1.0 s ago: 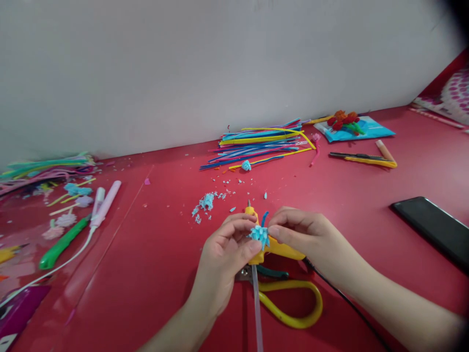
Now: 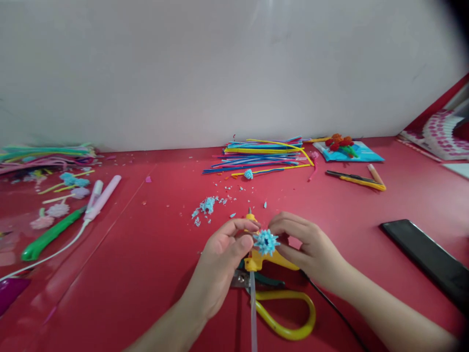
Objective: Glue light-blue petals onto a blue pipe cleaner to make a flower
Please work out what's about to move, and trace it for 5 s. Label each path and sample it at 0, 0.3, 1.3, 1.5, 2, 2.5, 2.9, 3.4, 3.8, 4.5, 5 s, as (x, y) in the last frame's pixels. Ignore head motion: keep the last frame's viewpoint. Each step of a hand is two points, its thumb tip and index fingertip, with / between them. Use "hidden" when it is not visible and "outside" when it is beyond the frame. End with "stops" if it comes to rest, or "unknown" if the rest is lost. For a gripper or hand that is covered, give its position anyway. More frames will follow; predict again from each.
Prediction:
light-blue flower on blue pipe cleaner stem: (266, 242) (281, 238) (255, 240) (251, 235) (232, 220) (231, 227) stops
yellow hot glue gun: (259, 256) (259, 256) (259, 256) (259, 256) (258, 250) (285, 225) (310, 245) (307, 255) stops
left hand: (254, 237)/(258, 229) (254, 240)/(253, 239) (257, 242)/(260, 236) (244, 231)/(253, 234) (222, 219)/(232, 212) (223, 222)/(234, 217) (225, 219)/(233, 216) (224, 218)/(232, 215) stops
right hand: (276, 243)/(268, 244) (278, 239)/(270, 234) (276, 242)/(266, 241) (285, 229)/(288, 233) (279, 261)/(268, 246) (288, 234)/(284, 227) (299, 266)/(291, 263) (288, 273)/(299, 287) (284, 270)/(302, 290) (286, 271)/(297, 273) (284, 269)/(295, 276)

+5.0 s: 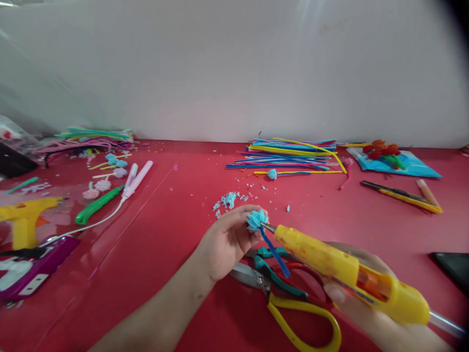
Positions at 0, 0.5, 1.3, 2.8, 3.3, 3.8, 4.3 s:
light-blue flower on blue pipe cleaner stem: (257, 222) (247, 208) (252, 215) (270, 238) (273, 245) stops
yellow hot glue gun: (352, 274) (344, 255) (291, 265) stops
small light-blue petal: (288, 208) (288, 208) (288, 207) (280, 230) (285, 243) (281, 246) (279, 244)
left hand: (251, 215)/(259, 210) (238, 205)/(243, 199) (243, 209)/(247, 203) (265, 230)/(274, 227) (272, 234)/(280, 234) stops
right hand: (319, 281)/(327, 290) (315, 260)/(310, 257) (294, 206)/(288, 206) (281, 229)/(280, 232) (296, 239)/(296, 247) (290, 245)/(290, 252) (289, 243)/(287, 248)

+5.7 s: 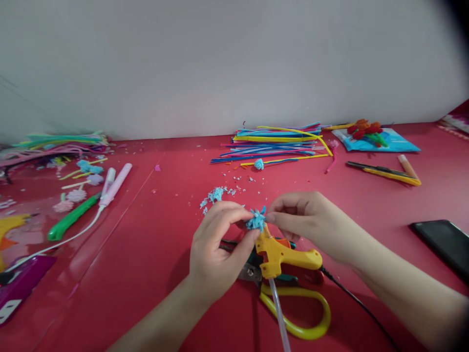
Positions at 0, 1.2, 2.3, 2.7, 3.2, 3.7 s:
light-blue flower on blue pipe cleaner stem: (256, 221) (257, 221) (257, 229) (258, 232) (257, 231) (256, 220)
left hand: (251, 233)/(254, 221) (251, 231)/(254, 221) (252, 221)/(256, 222) (253, 223)/(257, 220) (255, 226)/(258, 222) (248, 222)/(252, 214)
right hand: (269, 218)/(271, 229) (269, 218)/(271, 226) (272, 223)/(262, 223) (272, 226)/(265, 231) (269, 224)/(268, 233) (294, 222)/(290, 224)

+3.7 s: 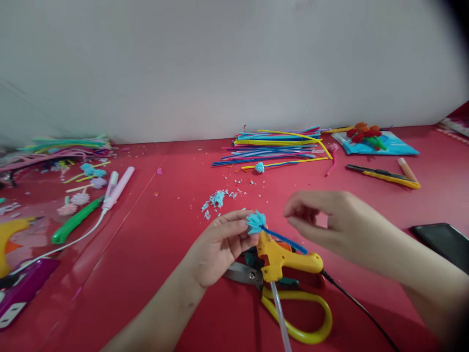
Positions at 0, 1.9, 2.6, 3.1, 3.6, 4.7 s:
light-blue flower on blue pipe cleaner stem: (257, 224) (248, 219) (248, 218) (238, 208) (218, 197) (246, 220)
yellow hot glue gun: (278, 258) hidden hidden (307, 241) (273, 258) (276, 262)
small light-blue petal: (242, 210) (242, 210) (242, 210) (242, 210) (242, 210) (261, 220)
left hand: (250, 225)/(253, 217) (239, 214)/(245, 218) (239, 214)/(243, 216) (229, 206)/(232, 205) (208, 199)/(209, 198) (239, 214)/(243, 217)

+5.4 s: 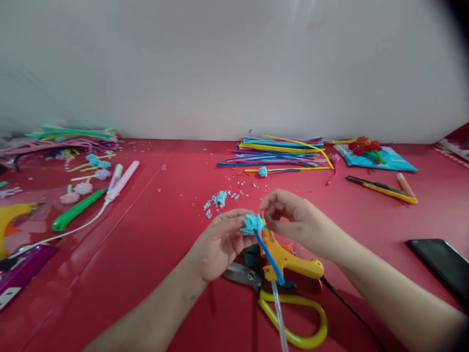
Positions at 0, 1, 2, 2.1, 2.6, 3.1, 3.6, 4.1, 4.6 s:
light-blue flower on blue pipe cleaner stem: (254, 225) (262, 233) (255, 219) (252, 213) (253, 215) (254, 217) (252, 214) (263, 212) (260, 218)
small light-blue petal: (262, 217) (264, 227) hidden hidden hidden hidden hidden hidden hidden
left hand: (249, 218)/(253, 221) (261, 225)/(261, 228) (253, 221)/(251, 216) (248, 220)/(246, 210) (247, 225)/(248, 215) (250, 227)/(250, 218) (249, 221)/(244, 211) (246, 216)/(252, 208) (253, 222)/(252, 208)
right hand: (274, 225)/(266, 212) (282, 234)/(268, 227) (279, 227)/(268, 222) (282, 224)/(278, 224) (271, 226)/(268, 227) (265, 220)/(265, 227) (269, 209)/(269, 217) (268, 215)/(261, 218) (269, 218)/(260, 220)

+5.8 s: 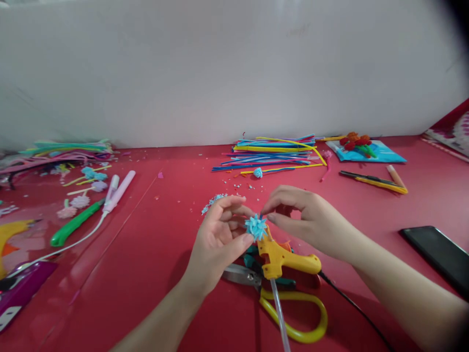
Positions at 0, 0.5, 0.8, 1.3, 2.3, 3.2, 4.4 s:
light-blue flower on blue pipe cleaner stem: (256, 227) (259, 232) (261, 232) (260, 230) (258, 229) (270, 192) (283, 202)
left hand: (253, 234)/(243, 204) (255, 240)/(246, 208) (255, 241)/(249, 211) (255, 241)/(248, 211) (254, 236)/(245, 205) (253, 210)/(248, 198) (285, 211)/(290, 185)
right hand: (274, 218)/(263, 219) (274, 223)/(272, 230) (273, 223)/(274, 230) (272, 222)/(274, 230) (270, 217)/(272, 226) (285, 213)/(281, 219) (289, 224)/(284, 226)

